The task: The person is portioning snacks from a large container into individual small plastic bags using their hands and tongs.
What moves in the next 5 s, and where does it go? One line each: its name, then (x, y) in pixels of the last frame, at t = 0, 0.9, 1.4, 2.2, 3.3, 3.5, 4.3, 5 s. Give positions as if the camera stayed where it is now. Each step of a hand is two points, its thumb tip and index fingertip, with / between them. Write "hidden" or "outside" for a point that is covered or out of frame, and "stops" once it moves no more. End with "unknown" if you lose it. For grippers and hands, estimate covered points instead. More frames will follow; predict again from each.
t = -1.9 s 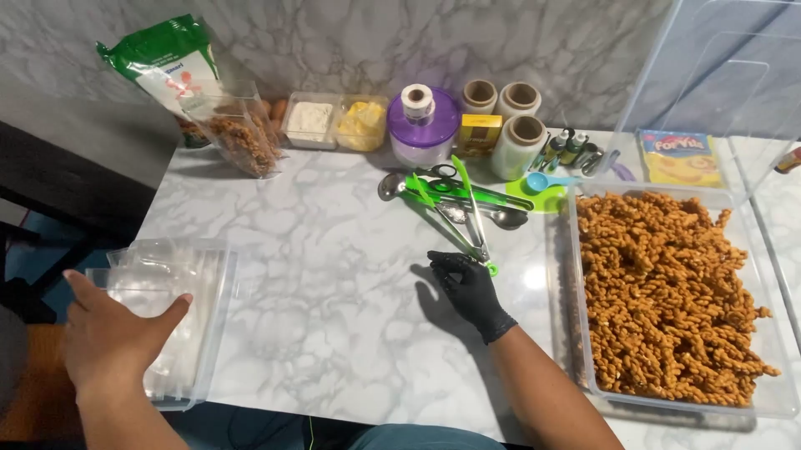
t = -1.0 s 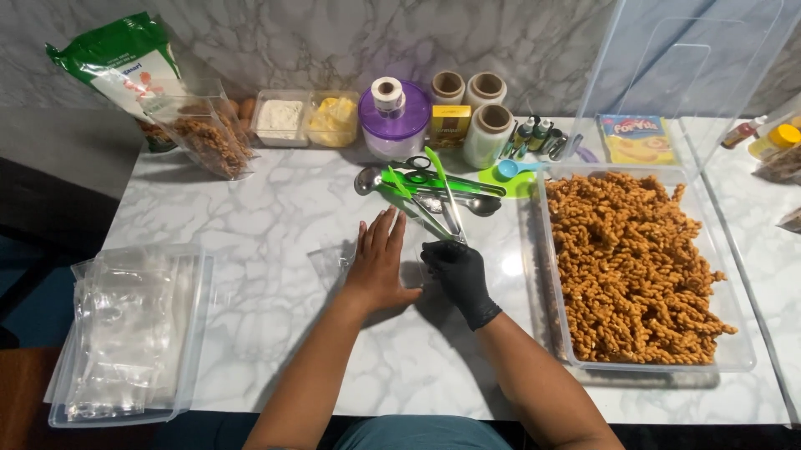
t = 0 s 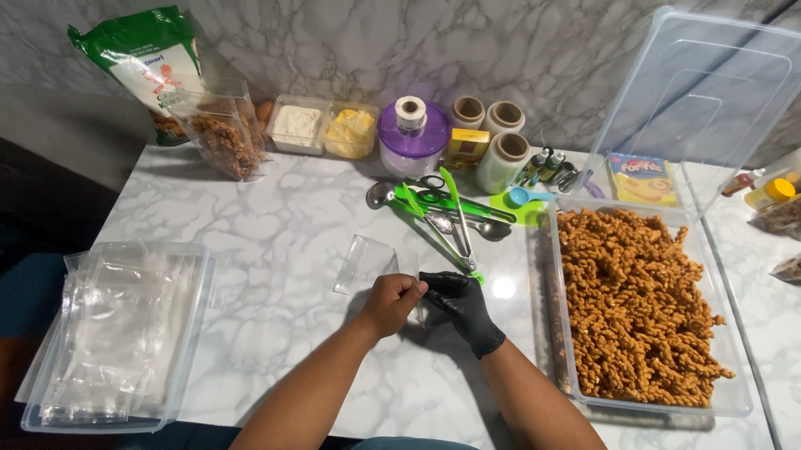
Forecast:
small clear plastic bag: (373, 271) (376, 273) (358, 274) (362, 271) (359, 263) (358, 266) (355, 268) (381, 259)
left hand: (422, 280)/(404, 308) (423, 279)/(413, 302) (427, 292)/(409, 306) (416, 284)/(407, 300) (413, 291)/(401, 301) (410, 286)/(399, 297) (414, 291)/(408, 298) (430, 325)/(435, 309)
right hand: (423, 292)/(419, 280) (421, 300)/(425, 278) (425, 295)/(425, 283) (428, 288)/(428, 288) (423, 293)/(424, 293) (418, 293)/(421, 284) (411, 296)/(407, 265) (428, 281)/(413, 256)

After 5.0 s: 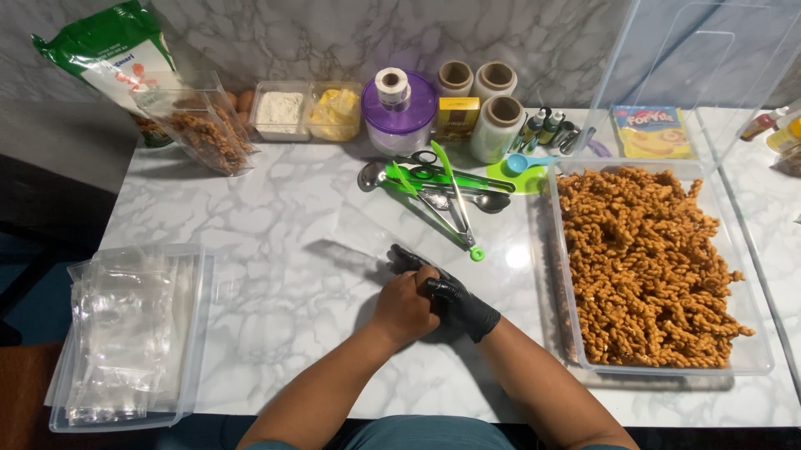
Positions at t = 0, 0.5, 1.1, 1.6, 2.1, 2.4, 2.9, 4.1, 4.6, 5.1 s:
small clear plastic bag: (370, 244) (370, 245) (391, 230) (362, 243) (314, 257) (304, 253) (302, 252) (346, 246) (337, 241) (343, 239)
green-tipped metal tongs: (442, 204) (442, 204) (442, 204) (442, 204) (439, 204) (439, 199) (445, 260) (374, 251) stops
left hand: (427, 305)/(431, 289) (433, 298)/(430, 290) (438, 290)/(429, 286) (385, 310)/(384, 213) (337, 245)/(352, 212) (329, 241)/(352, 210) (318, 235)/(339, 214) (375, 254)/(384, 226) (359, 249)/(372, 222) (370, 253)/(381, 226)
right hand: (417, 263)/(403, 237) (435, 263)/(412, 232) (471, 260)/(431, 221) (466, 249)/(390, 248) (449, 247)/(461, 234) (457, 239)/(464, 224) (467, 297)/(471, 271) (416, 292)/(421, 285) (421, 301)/(433, 303) (411, 292)/(422, 294)

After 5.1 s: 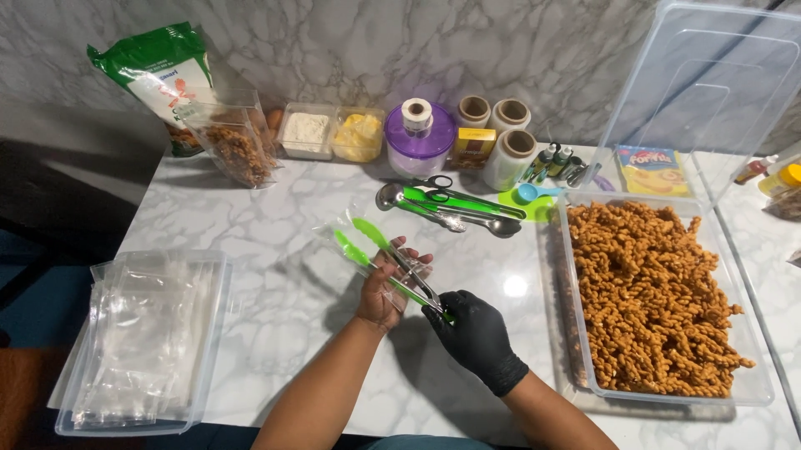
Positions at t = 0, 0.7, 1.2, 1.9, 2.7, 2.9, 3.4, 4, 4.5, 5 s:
small clear plastic bag: (367, 252) (326, 257) (331, 261) (351, 260) (345, 260) (346, 262) (352, 263) stops
green-tipped metal tongs: (396, 267) (484, 275) (465, 231) stops
short twisted snack piece: hidden hidden hidden hidden hidden (493, 278) (388, 266) (350, 234) stops
left hand: (392, 267)/(403, 242) (348, 248)/(365, 229) (353, 253)/(377, 229) (369, 260)/(400, 237) (362, 257)/(391, 235) (358, 256)/(387, 237) (356, 257)/(393, 240) (355, 255)/(393, 239) (361, 257)/(397, 239) (361, 256)/(396, 239)
right hand: (429, 307)/(439, 310) (508, 318)/(525, 328) (480, 277)/(495, 274) (603, 267)/(614, 265) (594, 267)/(605, 260) (483, 288)/(491, 285) (414, 289)/(415, 283) (509, 297)/(517, 281) (611, 325)/(645, 317) (613, 275)/(610, 251)

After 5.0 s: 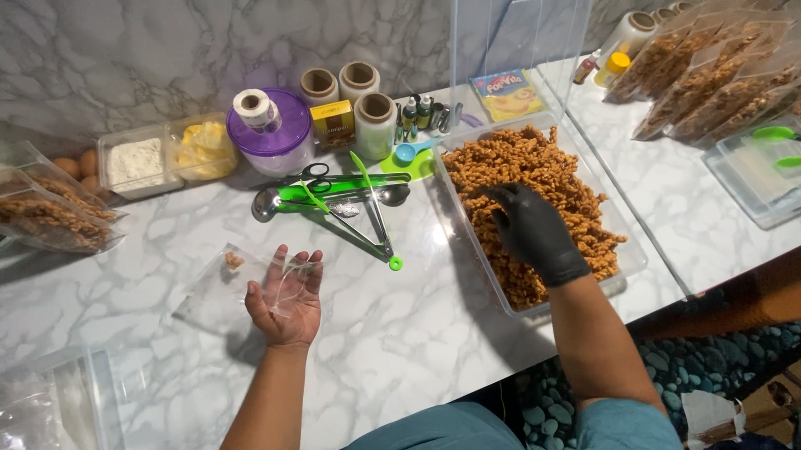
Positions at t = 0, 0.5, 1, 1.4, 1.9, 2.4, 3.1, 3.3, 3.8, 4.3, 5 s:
small clear plastic bag: (244, 290) (242, 287) (238, 289) (243, 288) (248, 286) (271, 265) (279, 266) (264, 277) (255, 279) stops
short twisted snack piece: (233, 260) (230, 260) (227, 261) (231, 259) (238, 249) (241, 239) (248, 241) (254, 244) (246, 243) (248, 245) (242, 246)
long twisted snack piece: hidden hidden (324, 289) (286, 290) (262, 268) (265, 257) (271, 259) (274, 258) (265, 259) (267, 259) (261, 260)
left hand: (249, 284)/(283, 250) (242, 286)/(279, 247) (243, 287)/(280, 247) (247, 285)/(282, 245) (264, 288)/(294, 244) (296, 288)/(308, 248) (300, 279)/(312, 249) (286, 274)/(310, 249) (272, 277)/(304, 248) (273, 276)/(305, 248) (267, 279)/(299, 247)
right hand: (492, 210)/(484, 188) (491, 191)/(484, 185) (346, 286)/(336, 279) (304, 297)/(300, 290) (322, 304)/(319, 302) (316, 332)/(311, 297) (319, 341)/(315, 302) (312, 341)/(305, 293) (533, 223)/(534, 198) (536, 238)/(550, 202) (521, 228)/(525, 215)

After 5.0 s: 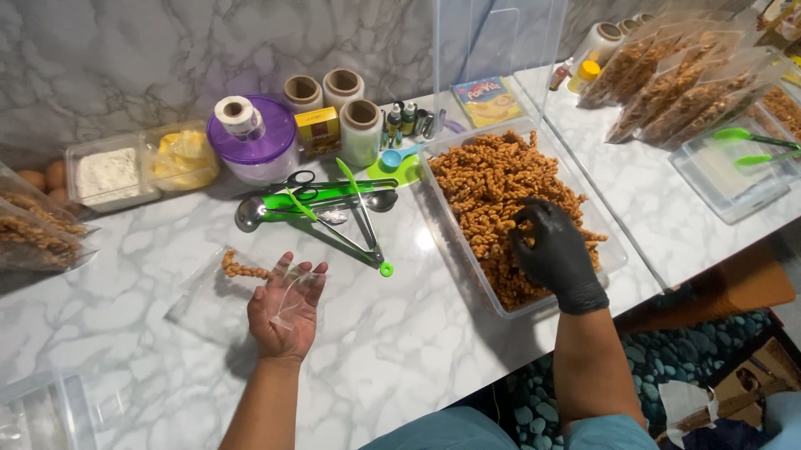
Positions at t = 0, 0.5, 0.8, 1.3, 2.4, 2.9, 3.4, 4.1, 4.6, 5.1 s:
short twisted snack piece: (229, 257) (217, 268) (213, 268) (228, 259) (228, 260) (237, 256) (236, 257) (232, 261) (231, 263) (219, 270)
twisted snack piece: (524, 228) (334, 301) (299, 300) hidden (278, 290) (271, 279) (254, 279) (245, 283) (244, 285) (239, 289)
left hand: (257, 291)/(288, 257) (253, 290)/(279, 257) (251, 291)/(275, 256) (267, 289)/(291, 254) (271, 291)/(292, 256) (277, 292)/(300, 257) (268, 292)/(298, 257) (235, 298)/(284, 257) (235, 301)/(283, 260) (241, 302)/(277, 261)
right hand: (510, 229)/(513, 217) (344, 306)/(347, 299) (316, 305)/(310, 296) (301, 314)/(299, 332) (323, 322)/(300, 306) (320, 322)/(289, 299) (320, 340)/(298, 307) (522, 249)/(528, 235) (513, 250)/(518, 246) (469, 257)/(491, 235)

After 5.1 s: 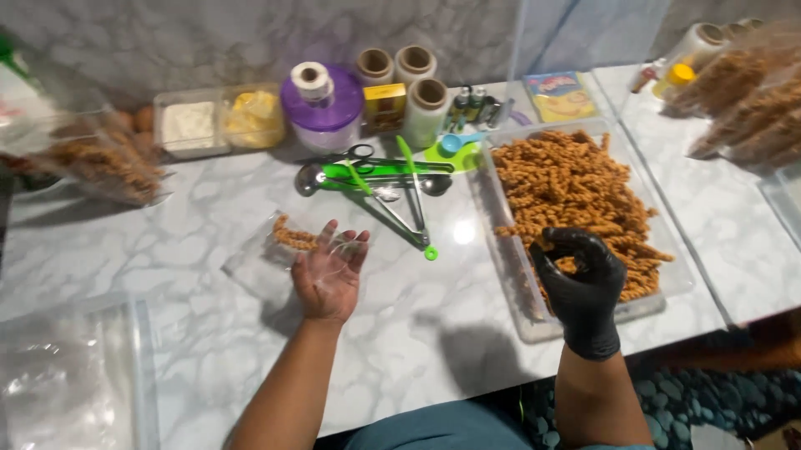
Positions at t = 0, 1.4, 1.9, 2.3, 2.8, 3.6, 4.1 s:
small clear plastic bag: (289, 254) (296, 249) (296, 248) (305, 242) (310, 237) (292, 250) (295, 251)
short twisted snack piece: (280, 222) (276, 215) (275, 218) (276, 213) (282, 202) hidden hidden
twisted snack piece: (516, 231) (306, 237) (300, 231) (300, 224) (302, 213) hidden hidden
left hand: (296, 256)/(333, 224) (328, 255)/(338, 221) (322, 255)/(338, 221) (332, 257)/(348, 222) (340, 261)/(358, 225) (304, 258)/(336, 225) (305, 257)/(338, 224)
right hand: (529, 249)/(556, 230) (338, 272)/(329, 262) (355, 297)/(322, 267) (351, 299)/(331, 269) (340, 298)/(341, 289) (550, 254)/(562, 241) (564, 246)/(578, 243)

